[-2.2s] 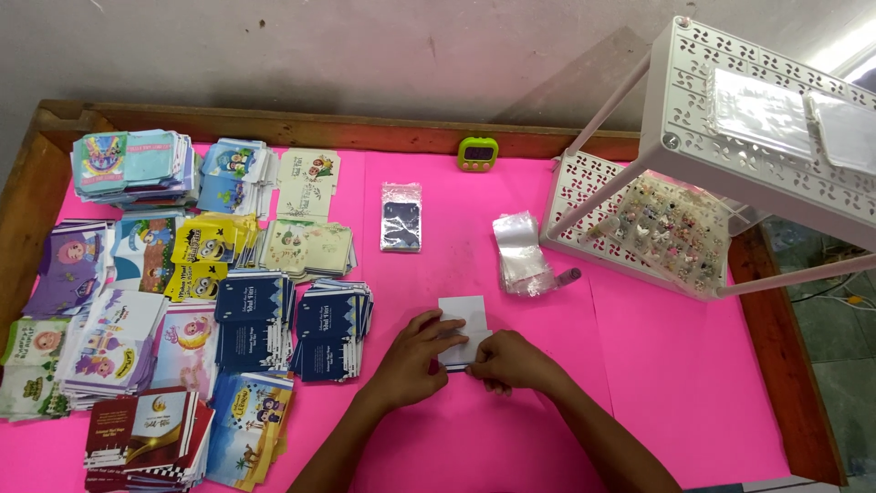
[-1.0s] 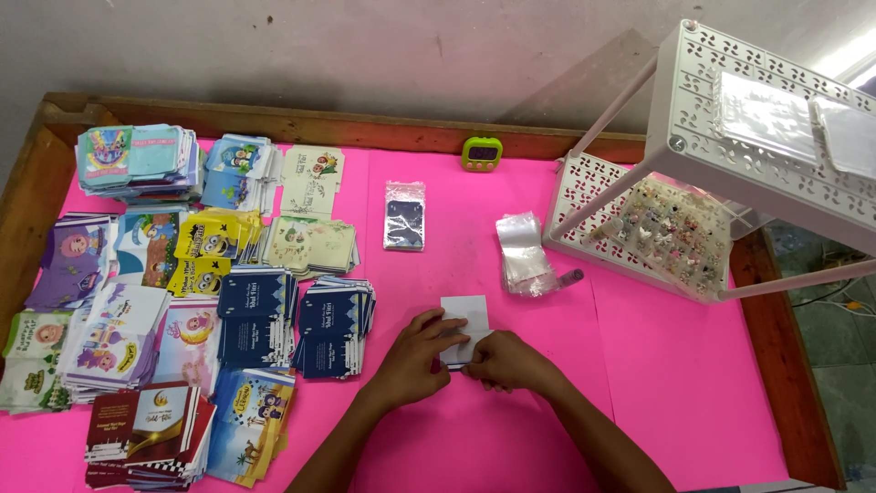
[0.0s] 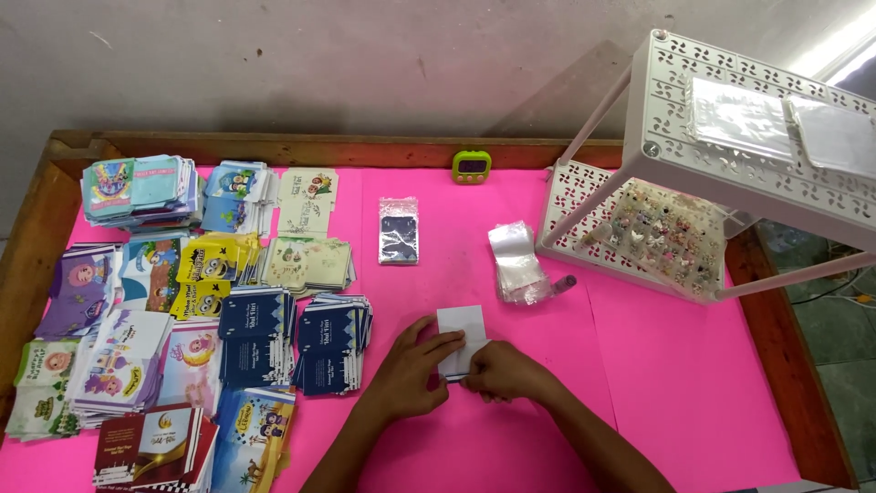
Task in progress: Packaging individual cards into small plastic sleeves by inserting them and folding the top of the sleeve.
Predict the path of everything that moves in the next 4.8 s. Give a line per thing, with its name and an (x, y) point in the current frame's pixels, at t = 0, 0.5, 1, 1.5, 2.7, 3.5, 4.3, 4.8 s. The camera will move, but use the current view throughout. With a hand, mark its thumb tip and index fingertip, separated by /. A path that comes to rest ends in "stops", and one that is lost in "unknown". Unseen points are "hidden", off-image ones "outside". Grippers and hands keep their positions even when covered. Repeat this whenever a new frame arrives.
navy blue printed card envelope with white inside: (463, 342) (466, 342) (454, 340) (445, 359) stops
left hand: (444, 383)/(462, 340) (450, 385)/(463, 340) (444, 364)/(451, 342) (445, 351)/(442, 339) (439, 356)/(445, 333) (444, 357)/(447, 347) (441, 362)/(447, 335) (443, 359)/(447, 338)
right hand: (465, 385)/(480, 395) (502, 379)/(514, 388) (467, 375)/(491, 346) (474, 355)/(464, 316) (486, 354)/(466, 330) (444, 330)/(459, 348) (477, 326)/(487, 344) (454, 329)/(468, 345)

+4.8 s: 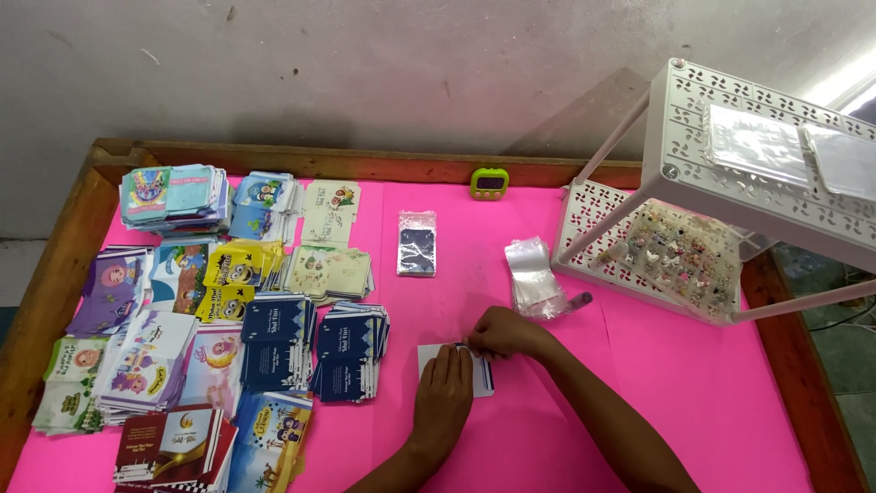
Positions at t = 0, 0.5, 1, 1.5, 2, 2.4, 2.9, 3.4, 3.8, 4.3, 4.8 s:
navy blue printed card envelope with white inside: (454, 370) (455, 371) (461, 373) (462, 380) (458, 389) (464, 391) (469, 406) (478, 397) (471, 402) (462, 378) (470, 393)
left hand: (458, 371)/(463, 350) (453, 373)/(459, 344) (467, 367)/(462, 348) (467, 362)/(463, 349) (464, 362)/(461, 359) (466, 364)/(465, 362) (467, 376)/(454, 376) (469, 366)/(469, 359) (468, 357)/(466, 355) (447, 339)/(444, 342) (465, 350)/(463, 354)
right hand: (471, 341)/(484, 358) (494, 338)/(513, 361) (482, 351)/(488, 342) (489, 355)/(488, 355) (474, 367)/(479, 358) (475, 368)/(478, 358) (475, 364)/(476, 364) (485, 354)/(483, 351) (477, 362)/(475, 361) (496, 354)/(495, 354) (479, 360)/(476, 365)

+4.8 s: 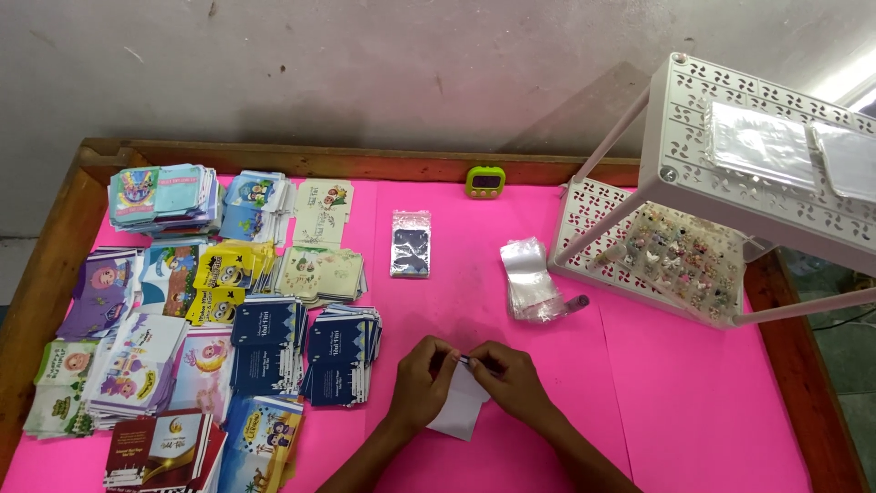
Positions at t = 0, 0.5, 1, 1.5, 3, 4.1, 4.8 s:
navy blue printed card envelope with white inside: (461, 396) (449, 368) (459, 342) (468, 337) (476, 336) (480, 336) (483, 335)
left hand: (456, 353)/(454, 356) (424, 331)/(425, 335) (440, 342)/(433, 317) (449, 356)/(446, 338) (454, 357)/(447, 337) (457, 358)/(454, 344) (461, 356)/(457, 342)
right hand: (471, 362)/(467, 367) (486, 355)/(486, 332) (474, 364)/(476, 353) (485, 347)/(485, 338) (486, 348)/(507, 322) (469, 363)/(494, 316) (477, 356)/(504, 315)

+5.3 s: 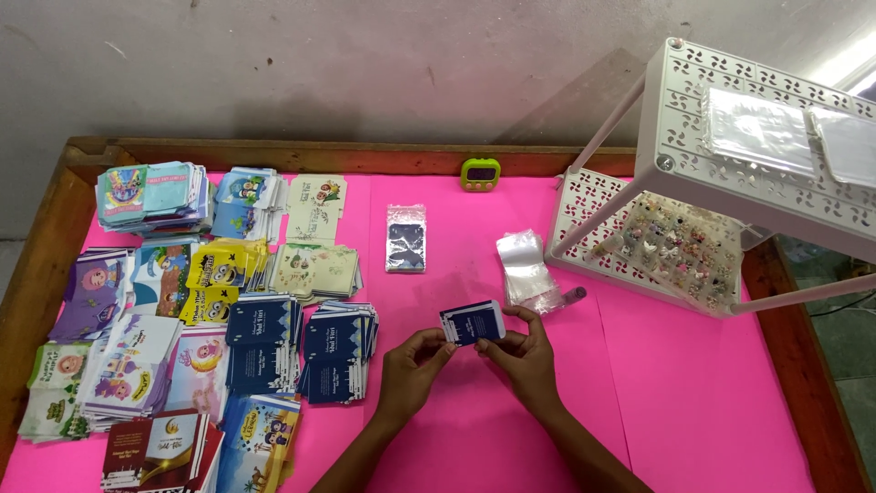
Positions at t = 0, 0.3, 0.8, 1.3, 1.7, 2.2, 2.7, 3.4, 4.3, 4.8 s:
navy blue printed card envelope with white inside: (472, 323) (466, 320) (481, 381) (472, 378) (462, 369) (464, 365) (466, 375) (474, 378) (463, 375) (454, 354)
left hand: (452, 349)/(450, 337) (447, 345)/(448, 333) (450, 360)/(460, 357) (460, 355)/(459, 356) (446, 344)/(446, 345) (444, 343)/(445, 344) (451, 349)/(453, 351) (464, 361)/(469, 352) (447, 343)/(451, 344) (431, 330)/(434, 330)
right hand: (481, 346)/(502, 313) (495, 334)/(516, 311) (475, 359)/(470, 362) (469, 360)/(465, 360) (481, 358)/(484, 363) (492, 353)/(492, 357) (469, 358)/(469, 361) (470, 355)/(473, 353) (473, 359)/(474, 362) (472, 351)/(470, 344)

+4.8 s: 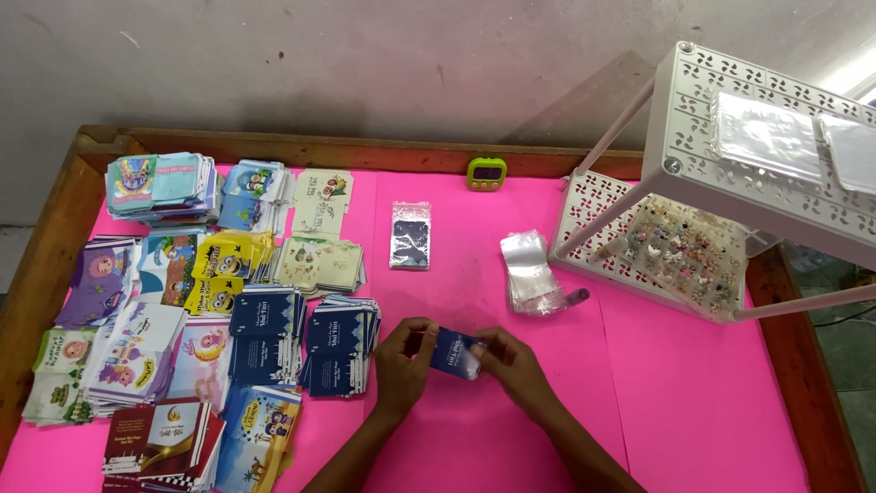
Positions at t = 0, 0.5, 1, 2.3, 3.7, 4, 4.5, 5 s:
navy blue printed card envelope with white inside: (456, 353) (471, 351) (475, 352) (470, 351) (468, 371) (481, 351) (494, 335) (475, 351)
small clear plastic sleeve: hidden (529, 268) (532, 275) (421, 322) (414, 313) (414, 313) (426, 323) (441, 331)
left hand: (434, 328)/(436, 329) (452, 346)/(451, 332) (461, 361)/(459, 341) (417, 326)/(414, 304) (424, 326)/(421, 305) (425, 326)/(419, 307) (436, 332)/(433, 312) (448, 342)/(445, 316)
right hand: (474, 351)/(472, 344) (524, 314)/(525, 303) (519, 320)/(518, 297) (469, 362)/(481, 328) (469, 378)/(475, 355) (478, 353)/(480, 341) (497, 338)/(505, 326) (470, 358)/(481, 335)

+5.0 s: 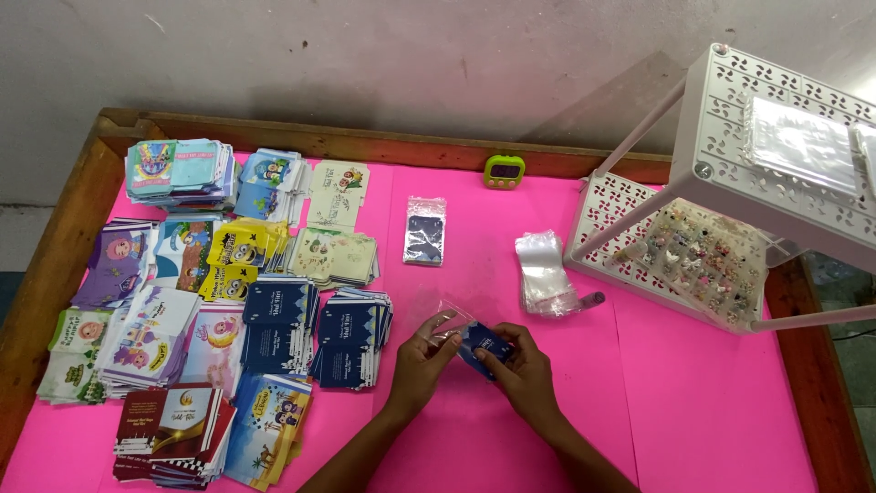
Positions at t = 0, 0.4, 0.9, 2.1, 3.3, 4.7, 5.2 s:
navy blue printed card envelope with white inside: (485, 349) (481, 347) (462, 333) (480, 329) (478, 329) (482, 322) (481, 329)
small clear plastic sleeve: (452, 327) (451, 323) (451, 325) (481, 329) (482, 332) (484, 312) (483, 318)
left hand: (458, 338)/(456, 312) (461, 340)/(454, 312) (463, 342)/(457, 327) (455, 339)/(457, 330) (455, 339)/(456, 331) (462, 342)/(462, 335) (463, 345)/(461, 343)
right hand: (480, 355)/(492, 333) (482, 353)/(491, 330) (486, 351)/(491, 341) (502, 344)/(507, 335) (494, 349)/(509, 337) (493, 346)/(490, 341) (495, 345)/(491, 341)

